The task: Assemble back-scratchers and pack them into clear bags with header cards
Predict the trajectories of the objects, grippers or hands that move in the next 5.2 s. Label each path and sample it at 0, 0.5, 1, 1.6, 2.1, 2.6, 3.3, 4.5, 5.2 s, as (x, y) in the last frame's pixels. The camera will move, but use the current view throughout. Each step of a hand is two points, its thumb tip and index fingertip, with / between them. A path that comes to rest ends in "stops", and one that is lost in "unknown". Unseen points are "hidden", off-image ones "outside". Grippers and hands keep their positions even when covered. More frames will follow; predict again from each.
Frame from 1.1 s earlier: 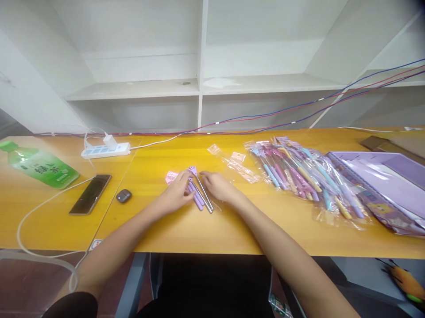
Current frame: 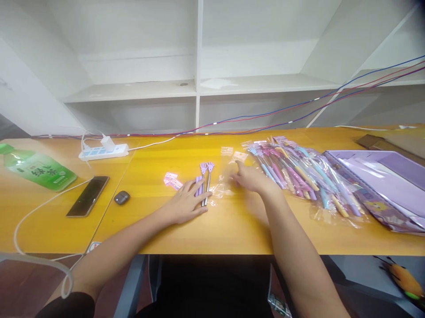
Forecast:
purple claw back-scratcher with bare metal shaft: (203, 184) (202, 184) (202, 183) (199, 183) (201, 182) (205, 195) stops
purple claw back-scratcher with bare metal shaft: (209, 184) (208, 184) (207, 183) (204, 183) (205, 182) (208, 193) stops
purple handle grip: (197, 186) (197, 186) (196, 186) (195, 185) (196, 186) (201, 191) (203, 192) (202, 196) (202, 196)
purple handle grip: (201, 186) (200, 186) (199, 186) (199, 185) (199, 186) (204, 191) (206, 192) (205, 196) (205, 196)
clear bag with header card: (226, 163) (226, 161) (230, 169) (239, 162) (231, 173) (234, 174) (238, 175) stops
clear bag with header card: (227, 179) (230, 173) (235, 174) (245, 164) (239, 175) (241, 175) stops
blue claw back-scratcher: hidden hidden hidden hidden hidden hidden (266, 148) (192, 200) (190, 195)
blue handle grip: hidden hidden hidden hidden hidden hidden hidden (180, 223) (172, 218)
clear bag with header card: hidden hidden hidden hidden hidden hidden (265, 144) (192, 205) (190, 199)
left hand: (208, 210)/(212, 194) (206, 208)/(211, 192) (205, 207)/(209, 192) (204, 207)/(209, 192) (204, 207)/(209, 192) (205, 204)/(210, 185) (207, 205)/(207, 182) (201, 189)/(201, 188) (200, 188)/(199, 186)
right hand: (233, 172)/(239, 163) (220, 177)/(234, 161) (237, 182)/(240, 179) (253, 165)/(251, 168) (236, 169)/(244, 163) unknown

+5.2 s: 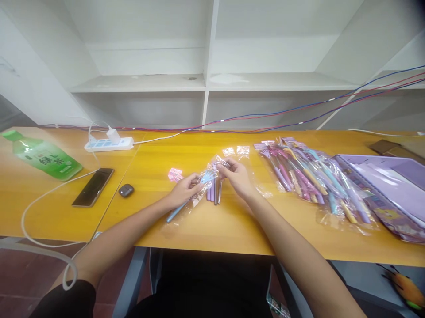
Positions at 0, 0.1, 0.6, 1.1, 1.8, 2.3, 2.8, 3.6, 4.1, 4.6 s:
blue claw back-scratcher: (195, 191) (195, 190) (213, 176) (224, 167) (238, 163) (230, 164) (236, 164) (231, 167) (231, 179) (213, 163)
blue handle grip: (175, 213) (173, 213) (198, 187) (205, 180) (217, 178) (209, 178) (217, 177) (214, 183) (212, 187) (200, 176)
clear bag with header card: (195, 195) (195, 195) (209, 182) (228, 165) (241, 162) (230, 163) (236, 162) (235, 162) (310, 152) (259, 170)
left hand: (205, 184)/(204, 183) (206, 186)/(204, 185) (208, 189)/(204, 188) (207, 186)/(205, 188) (203, 182)/(203, 185) (200, 180)/(196, 176) (205, 189)/(197, 182) (208, 194)/(207, 185) (206, 191)/(203, 197) (196, 182)/(193, 186)
right hand: (216, 166)/(219, 167) (216, 169)/(221, 169) (232, 159)/(238, 158) (247, 146)/(238, 152) (270, 139)/(264, 149) (258, 142)/(257, 152) (263, 139)/(263, 150) (264, 138)/(263, 150) (336, 127)/(324, 145) (253, 139)/(256, 147)

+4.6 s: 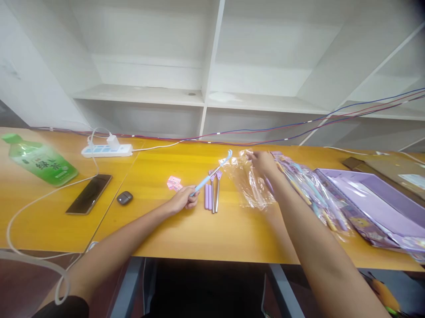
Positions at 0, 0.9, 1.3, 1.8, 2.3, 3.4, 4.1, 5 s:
blue claw back-scratcher: (214, 173) (209, 181) (212, 183) (213, 182) (217, 181) (238, 185) (220, 191) (217, 193)
blue handle grip: (201, 185) (196, 188) (197, 188) (197, 188) hidden (207, 204) (206, 187) (205, 187)
left hand: (198, 191)/(195, 195) (199, 191)/(199, 191) (200, 190)/(201, 190) (201, 190)/(199, 193) (202, 190)/(198, 195) (203, 195)/(199, 175) (205, 213)/(211, 194) (207, 209)/(210, 195)
right hand: (249, 152)/(252, 159) (210, 175)/(211, 187) (200, 180)/(204, 196) (205, 176)/(210, 193) (198, 180)/(208, 195) (226, 178)/(229, 170) (217, 180)/(219, 172) (247, 168)/(251, 166)

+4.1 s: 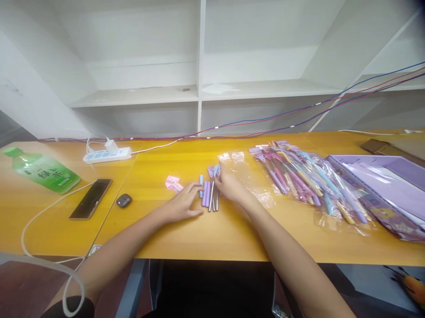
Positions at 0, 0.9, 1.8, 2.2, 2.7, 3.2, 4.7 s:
clear bag with header card: (239, 178) (239, 178) (241, 162) (247, 168) (244, 176) stops
clear bag with header card: (246, 178) (246, 178) (248, 162) (254, 172) (251, 178) stops
clear bag with header card: (252, 183) (252, 183) (252, 171) (258, 177) (254, 184) stops
purple back-scratcher with purple grip: hidden hidden hidden hidden (285, 164) hidden (215, 180)
clear bag with header card: hidden hidden hidden hidden (283, 161) hidden (220, 176)
left hand: (202, 211)/(207, 192) (204, 208)/(206, 193) (201, 204)/(206, 194) (201, 204)/(206, 195) (200, 204)/(206, 194) (201, 202)/(206, 192) (197, 190)/(200, 190)
right hand: (213, 177)/(216, 168) (245, 162)/(250, 159) (240, 171)/(250, 163) (266, 169)/(273, 163) (279, 165)/(282, 160) unknown

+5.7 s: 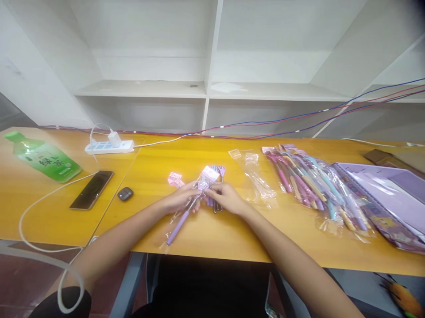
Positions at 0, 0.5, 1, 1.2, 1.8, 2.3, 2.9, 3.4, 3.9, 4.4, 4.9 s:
clear bag with header card: (190, 206) (183, 214) (178, 210) (181, 211) (181, 214) (179, 213) (180, 211) (180, 212) (179, 212) (179, 213) (178, 216)
small purple label card: (205, 183) (204, 182) (204, 182) (208, 182) (209, 185) (214, 182) (213, 181) (213, 181) (214, 182) (212, 184) (231, 170)
right hand: (205, 189)/(213, 200) (208, 186)/(207, 182) (210, 184)/(211, 182) (210, 186)/(213, 184) (214, 187)/(216, 188) (224, 180)/(225, 178) (225, 177)/(222, 178) (225, 180)/(223, 179) (225, 179)/(224, 181) (218, 180)/(216, 181) (234, 165)/(235, 169)

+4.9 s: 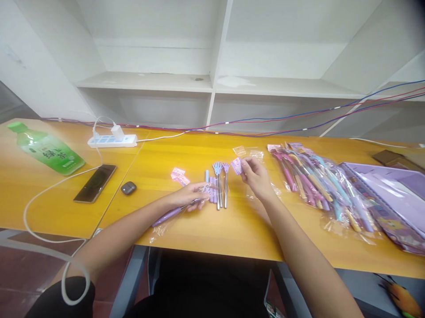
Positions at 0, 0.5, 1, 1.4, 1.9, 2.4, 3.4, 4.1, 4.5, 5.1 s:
purple back-scratcher with purple grip: (184, 208) (184, 212) (189, 196) (228, 166) (229, 169) (234, 168) (230, 170) (231, 175) (228, 176) (233, 175)
clear bag with header card: (181, 211) (178, 215) (189, 186) (238, 158) (239, 160) (247, 157) (258, 157) (259, 166) (259, 163) (260, 170)
small purple label card: (237, 166) (169, 186) stops
left hand: (212, 195)/(217, 189) (214, 205)/(221, 200) (194, 180)/(194, 166) (209, 189)/(209, 185) (209, 186)/(203, 183) (210, 193)/(204, 188) (201, 184)/(199, 188) (204, 185)/(205, 178) (202, 187)/(198, 184) (203, 187)/(198, 190)
right hand: (240, 162)/(239, 166) (215, 174)/(211, 172) (191, 212)/(188, 205) (218, 172)/(214, 174) (249, 155)/(237, 164) (255, 154)/(236, 146) (234, 162)/(237, 177) (223, 170)/(226, 183) (228, 166)/(229, 180) (220, 170)/(226, 186)

